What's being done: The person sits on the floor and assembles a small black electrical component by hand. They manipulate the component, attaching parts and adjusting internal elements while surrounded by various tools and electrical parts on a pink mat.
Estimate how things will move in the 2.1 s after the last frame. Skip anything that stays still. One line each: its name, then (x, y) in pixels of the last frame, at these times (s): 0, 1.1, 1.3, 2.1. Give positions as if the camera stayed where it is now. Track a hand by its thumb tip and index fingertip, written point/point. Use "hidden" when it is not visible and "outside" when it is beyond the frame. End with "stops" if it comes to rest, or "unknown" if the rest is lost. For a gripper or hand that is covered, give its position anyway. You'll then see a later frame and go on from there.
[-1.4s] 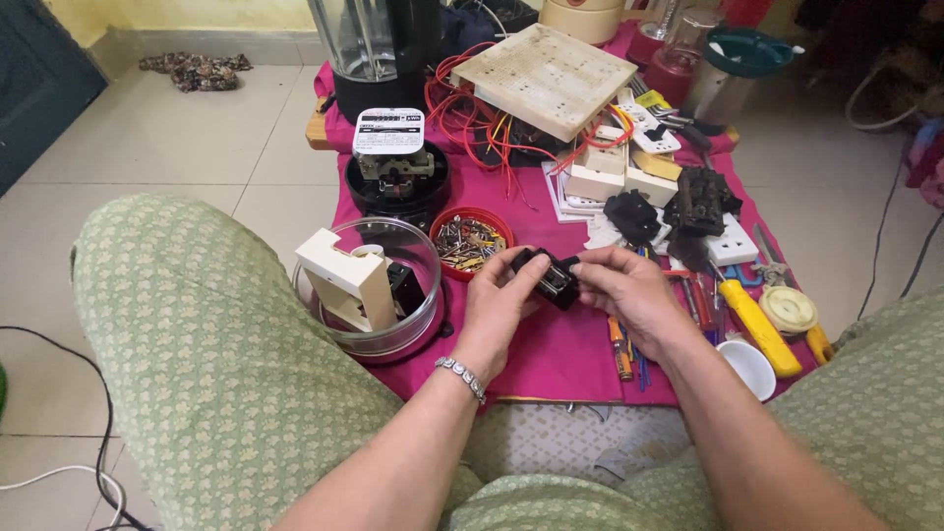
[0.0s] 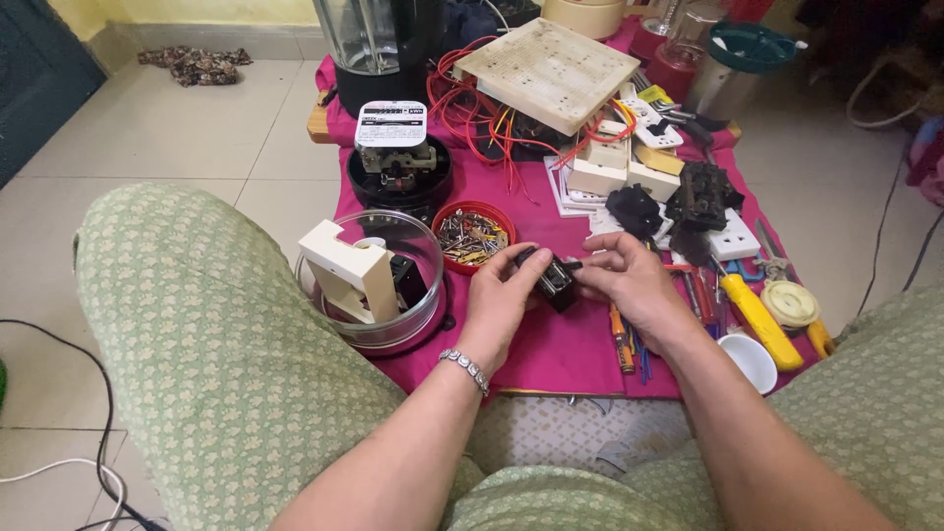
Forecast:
left hand: (552, 254)/(539, 247) (565, 283)/(546, 251) (565, 282)/(546, 251) (570, 293)/(551, 254)
right hand: (575, 276)/(584, 247) (565, 269)/(563, 255) (569, 272)/(565, 257) (573, 273)/(569, 266)

